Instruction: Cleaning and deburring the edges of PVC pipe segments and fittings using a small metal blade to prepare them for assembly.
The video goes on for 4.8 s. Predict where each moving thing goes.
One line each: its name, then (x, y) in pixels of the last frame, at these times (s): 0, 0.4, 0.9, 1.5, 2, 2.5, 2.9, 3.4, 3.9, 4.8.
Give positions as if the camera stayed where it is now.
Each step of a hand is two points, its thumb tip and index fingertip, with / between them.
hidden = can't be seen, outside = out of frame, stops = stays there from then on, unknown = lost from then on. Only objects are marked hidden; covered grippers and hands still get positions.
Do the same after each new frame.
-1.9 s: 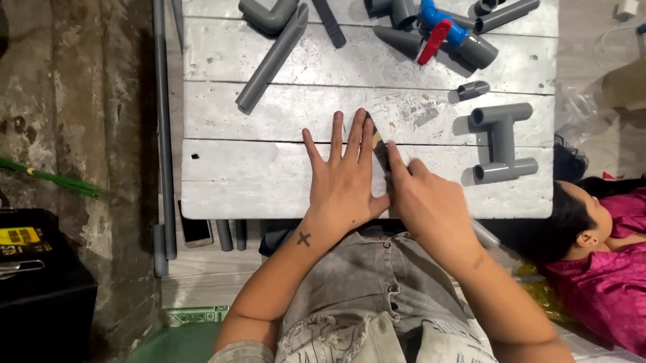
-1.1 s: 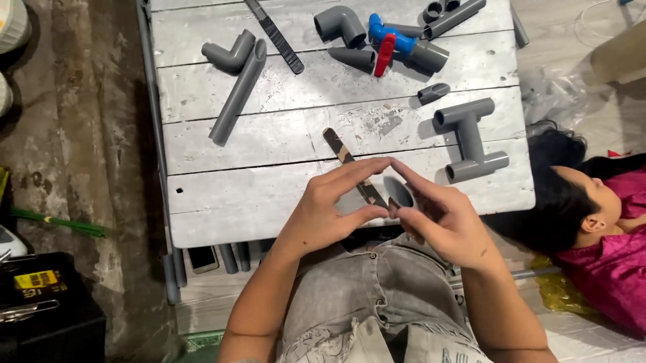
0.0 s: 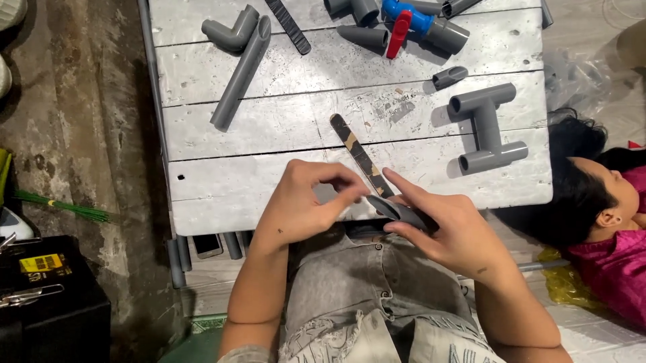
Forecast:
black flat sanding file: (362, 159) (362, 159) (363, 160) (361, 172) (368, 174) (383, 183) (390, 172) (388, 174) stops
gray PVC pipe with beveled tip: (403, 213) (403, 218) (394, 192) (425, 184) (416, 170) (395, 166) (395, 169) (408, 174) (407, 166) (403, 165)
left hand: (357, 191)/(363, 190) (362, 205)/(370, 200) (371, 179)/(379, 152) (356, 170)/(354, 161) (367, 193)/(361, 175) (390, 202)/(374, 138) (407, 197)/(367, 134) (374, 178)/(369, 126) (362, 175)/(370, 129) (350, 183)/(368, 131)
right hand: (397, 227)/(391, 167) (395, 234)/(385, 186) (432, 221)/(396, 176) (442, 211)/(426, 167) (446, 201)/(419, 160) (424, 199)/(403, 150) (418, 196)/(402, 148) (422, 192)/(403, 157) (418, 186)/(398, 149) (410, 179)/(392, 144)

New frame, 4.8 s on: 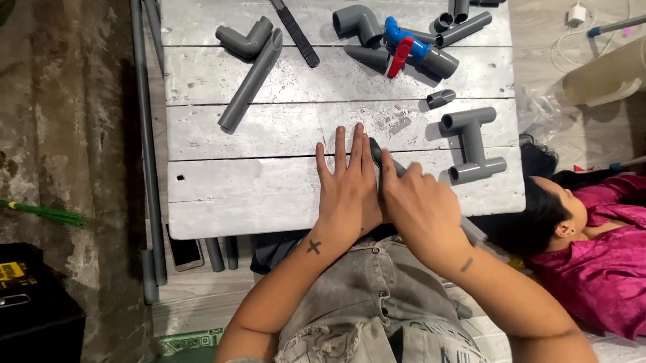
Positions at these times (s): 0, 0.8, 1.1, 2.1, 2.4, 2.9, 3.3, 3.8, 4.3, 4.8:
black flat sanding file: (381, 177) (385, 171) (371, 157) (363, 177) (362, 174) (362, 176) (361, 176) (364, 177) (364, 174) (361, 166)
gray PVC pipe with beveled tip: (398, 167) (414, 154) (432, 149) (381, 190) (416, 168) (391, 176) (392, 172) (384, 179) (405, 168) (402, 168)
left hand: (346, 185)/(367, 134) (377, 166)/(359, 128) (377, 157)/(381, 113) (365, 179)/(383, 157) (362, 176)/(381, 152) (365, 177)/(384, 155) (364, 178)/(382, 154) (365, 178)/(382, 152) (368, 170)/(376, 148) (369, 173)/(366, 155)
right hand: (404, 180)/(387, 148) (421, 172)/(417, 135) (431, 174)/(439, 126) (386, 195)/(401, 191) (408, 184)/(424, 180) (389, 189)/(404, 190) (389, 187)/(405, 187) (387, 186)/(403, 188) (406, 176)/(419, 170) (404, 176)/(422, 187)

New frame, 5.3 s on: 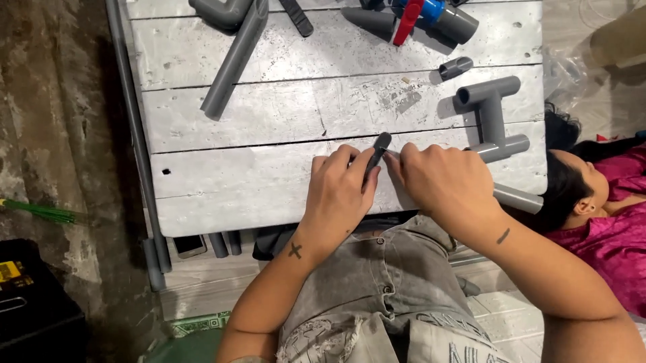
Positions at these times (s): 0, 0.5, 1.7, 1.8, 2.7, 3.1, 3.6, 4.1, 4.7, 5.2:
black flat sanding file: (369, 167) (367, 169) (368, 171) (368, 169) (366, 174) (365, 177) (362, 183) (368, 185) (367, 183) (361, 185)
gray PVC pipe with beveled tip: (395, 156) (390, 162) (386, 161) (397, 141) (392, 162) (408, 138) (415, 168) (414, 196) (402, 196) (408, 184)
left hand: (378, 167)/(374, 151) (378, 168)/(372, 153) (379, 170)/(371, 155) (379, 171)/(371, 155) (375, 174)/(365, 140) (376, 174)/(365, 142) (383, 177)/(381, 148) (387, 192)/(388, 185) (384, 187)/(387, 183) (357, 178)/(362, 169)
right hand: (398, 159)/(424, 168) (402, 166)/(421, 171) (394, 162)/(420, 169) (397, 157)/(421, 163) (393, 162)/(418, 167) (405, 155)/(427, 157) (405, 163)/(430, 181) (403, 193)/(420, 216) (410, 190)/(417, 229) (413, 198)/(406, 170)

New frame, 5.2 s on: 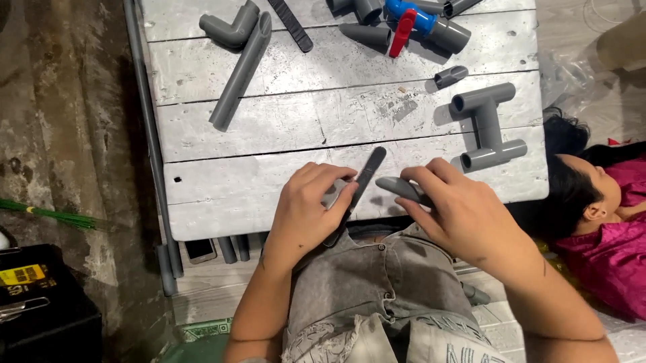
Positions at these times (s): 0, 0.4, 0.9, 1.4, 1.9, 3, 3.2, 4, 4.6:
gray PVC pipe with beveled tip: (404, 189) (392, 164) (382, 161) (373, 167) (378, 161) (400, 138) (389, 163) (387, 182) (384, 182)
left hand: (354, 183)/(359, 174) (364, 187)/(359, 172) (368, 187)/(361, 170) (368, 185)/(360, 170) (368, 185)/(360, 171) (366, 187)/(356, 170) (367, 186)/(359, 167) (371, 196)/(390, 157) (366, 196)/(383, 158)
right hand: (409, 202)/(402, 175) (402, 174)/(413, 173) (403, 175)/(401, 169) (402, 175)/(399, 173) (405, 171)/(402, 168) (407, 152)/(416, 149) (397, 169)/(400, 156) (394, 187)/(396, 177) (389, 189)/(394, 182)

